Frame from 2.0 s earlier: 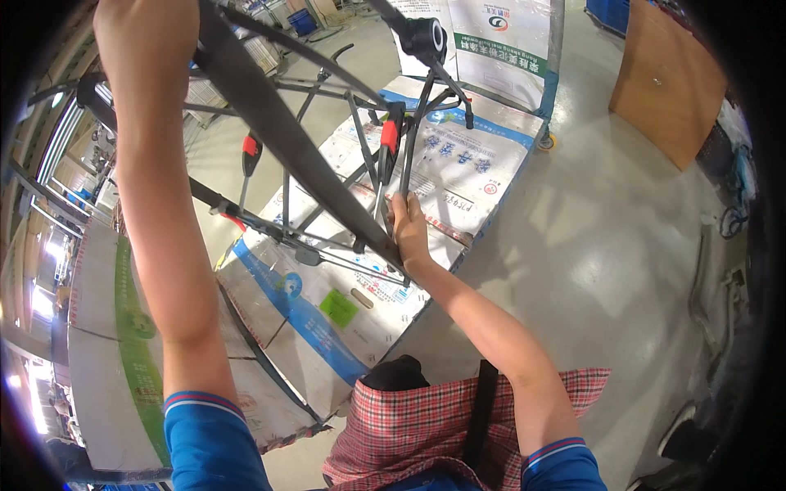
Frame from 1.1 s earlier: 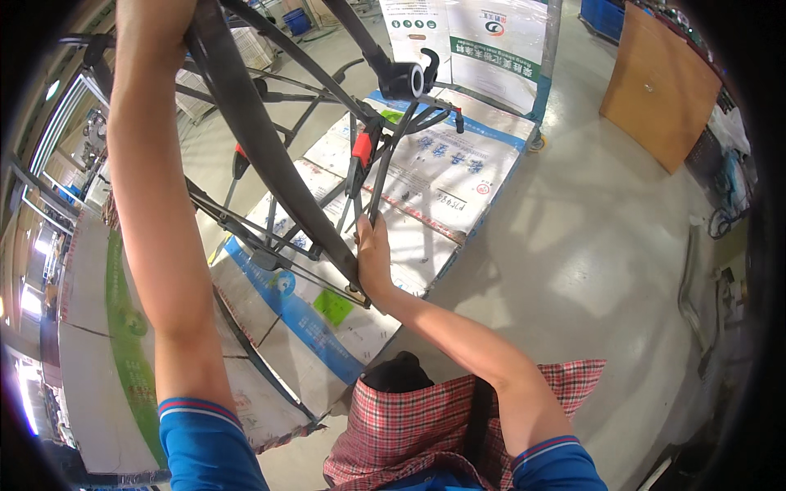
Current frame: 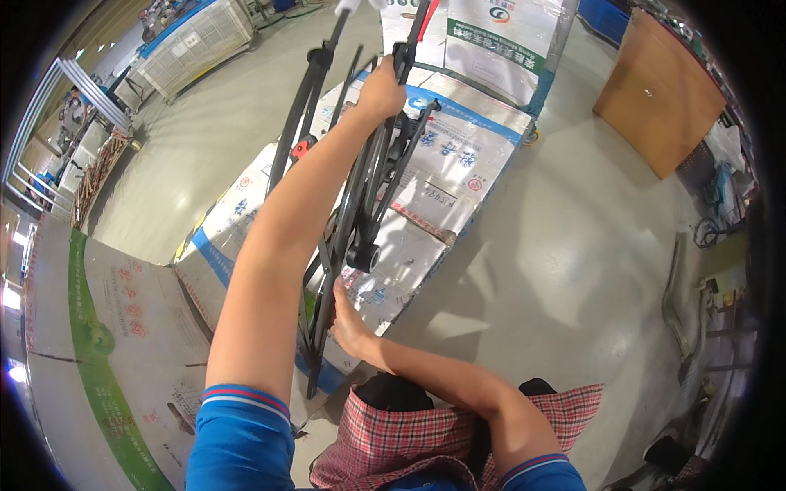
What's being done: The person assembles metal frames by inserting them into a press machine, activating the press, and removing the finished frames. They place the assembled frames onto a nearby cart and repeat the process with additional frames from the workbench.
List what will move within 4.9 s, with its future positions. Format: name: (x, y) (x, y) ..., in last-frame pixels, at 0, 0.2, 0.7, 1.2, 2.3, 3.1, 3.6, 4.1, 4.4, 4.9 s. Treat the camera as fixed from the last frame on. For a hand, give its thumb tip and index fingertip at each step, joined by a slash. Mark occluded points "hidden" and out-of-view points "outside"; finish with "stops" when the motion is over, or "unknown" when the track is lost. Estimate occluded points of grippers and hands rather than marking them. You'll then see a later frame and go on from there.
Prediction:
black metal stroller frame with red clips: (356, 196) (369, 202) (349, 209) (353, 207) (348, 209) (346, 209) (347, 207) (341, 213) stops
left hand: (403, 88)/(388, 61) (404, 126)/(396, 103) (301, 216)/(287, 213) (331, 200)/(305, 196) (289, 227)/(279, 245) (287, 230)/(279, 242) (274, 246)/(272, 247) (266, 264)/(272, 282) (265, 266)/(268, 279) (309, 310)/(279, 291)
right hand: (339, 282)/(322, 287) (343, 284)/(332, 290) (362, 274)/(360, 288) (362, 265)/(365, 285) (325, 272)/(359, 254) (356, 246)/(370, 245) (357, 252)/(369, 249) (372, 236)/(384, 241) (371, 245)/(378, 246) (375, 252)/(379, 252)

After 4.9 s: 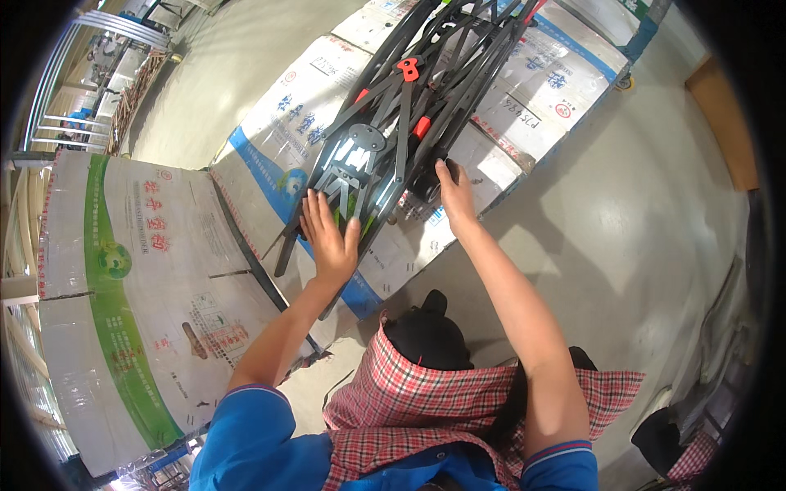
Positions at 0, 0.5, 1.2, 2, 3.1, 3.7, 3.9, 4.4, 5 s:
black metal stroller frame with red clips: (405, 110) (403, 113) (407, 114) (410, 114) (418, 110) (409, 132) (410, 120) stops
right hand: (439, 160)/(442, 161) (435, 167)/(441, 163) (447, 182)/(452, 161) (485, 398)/(486, 389) (507, 420)/(507, 408) (410, 487)/(428, 475) outside/(390, 484) outside/(365, 482) outside

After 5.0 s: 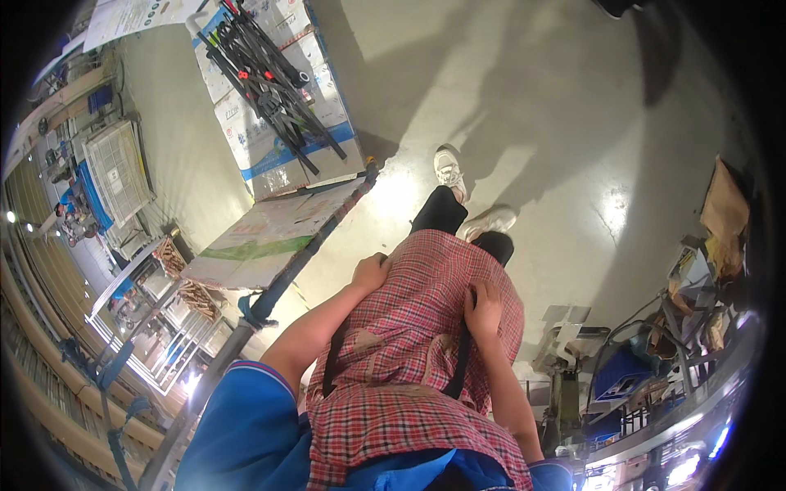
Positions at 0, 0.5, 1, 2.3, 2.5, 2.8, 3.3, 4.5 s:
left hand: (390, 259)/(387, 260) (411, 293)/(404, 286) (406, 292)/(399, 285) (613, 250)/(603, 231) (624, 249)/(616, 231) (676, 259)/(670, 239) unknown
right hand: (468, 292)/(473, 285) (497, 337)/(499, 332) (519, 338)/(522, 334) (556, 359)/(552, 355) (593, 354)/(589, 349) (661, 363)/(659, 356) unknown

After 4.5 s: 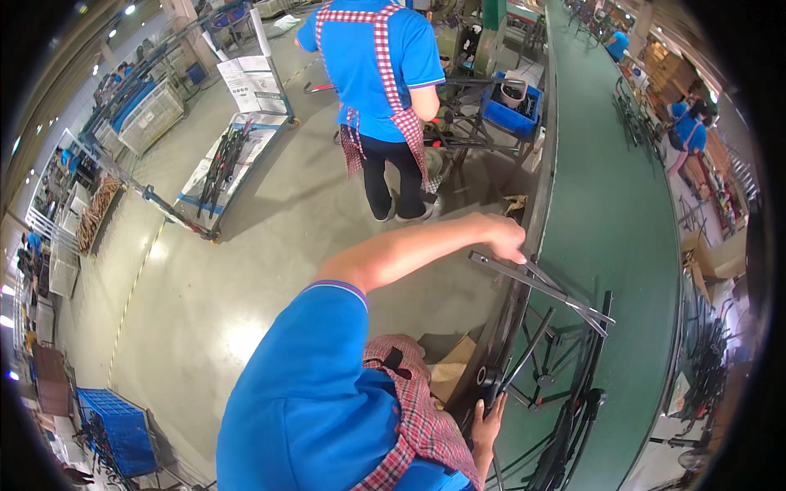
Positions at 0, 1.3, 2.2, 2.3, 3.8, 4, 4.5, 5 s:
black metal stroller frame with white ring: (547, 374) (531, 408) (508, 487) outside outside outside (185, 490) outside
left hand: (521, 261)/(503, 251) (524, 344)/(526, 353) (510, 403)/(531, 423) (500, 406)/(522, 430) outside outside outside outside
right hand: (485, 401)/(508, 392) (496, 359)/(539, 342) (510, 463)/(591, 480) (481, 467)/outside outside outside outside outside

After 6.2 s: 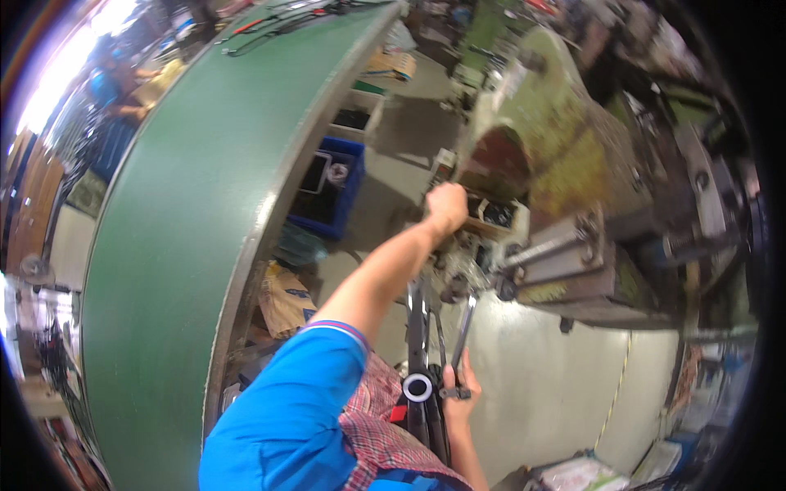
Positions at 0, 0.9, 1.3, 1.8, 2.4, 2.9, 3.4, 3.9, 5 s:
black metal stroller frame with white ring: (421, 390) (432, 403) (432, 410) (438, 415) (459, 408) (461, 404) (463, 403) (465, 406) (459, 412)
left hand: (455, 202)/(453, 201) (407, 328)/(398, 307) (422, 425)/(426, 408) (429, 436)/(430, 419) (451, 442)/(452, 425) (453, 441)/(452, 424) (459, 441)/(458, 421) (458, 441)/(456, 423) (427, 311)/(445, 277)
right hand: (447, 369)/(466, 348) (452, 377)/(457, 373) (460, 376)/(459, 367) (473, 330)/(473, 323) (483, 278)/(480, 283) (488, 232)/(490, 228) (488, 217)/(489, 212) (503, 244)/(497, 234) (459, 459)/(464, 435)

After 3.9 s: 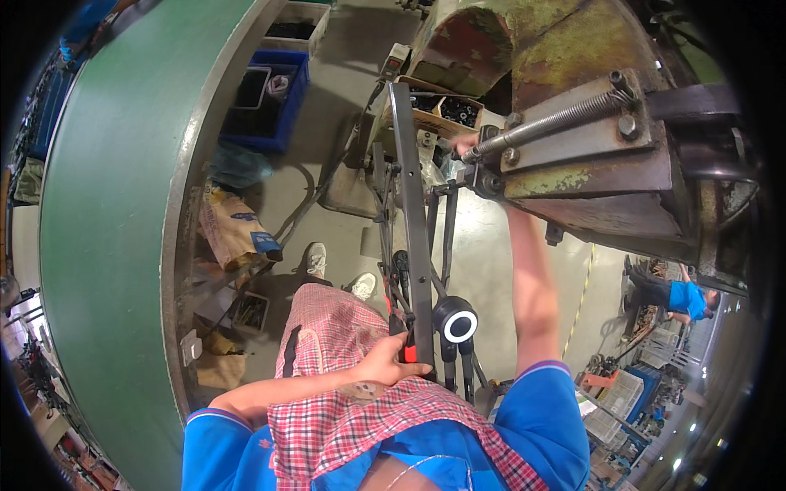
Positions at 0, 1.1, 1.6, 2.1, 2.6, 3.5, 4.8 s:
black metal stroller frame with white ring: (432, 329) (432, 342) (445, 356) (446, 352) (448, 354) (415, 388) (153, 441)
left hand: (428, 370)/(424, 347) (383, 219)/(403, 178) (400, 233)/(441, 189) (400, 238)/(449, 196) (394, 233)/(439, 182) (395, 318)/(406, 322) (184, 453)/(181, 443)
right hand: (470, 145)/(463, 134) (431, 387)/(433, 358) (450, 394)/(449, 376) (452, 391)/(452, 380) (455, 389)/(456, 375) (422, 414)/(427, 395) (166, 426)/(157, 428)

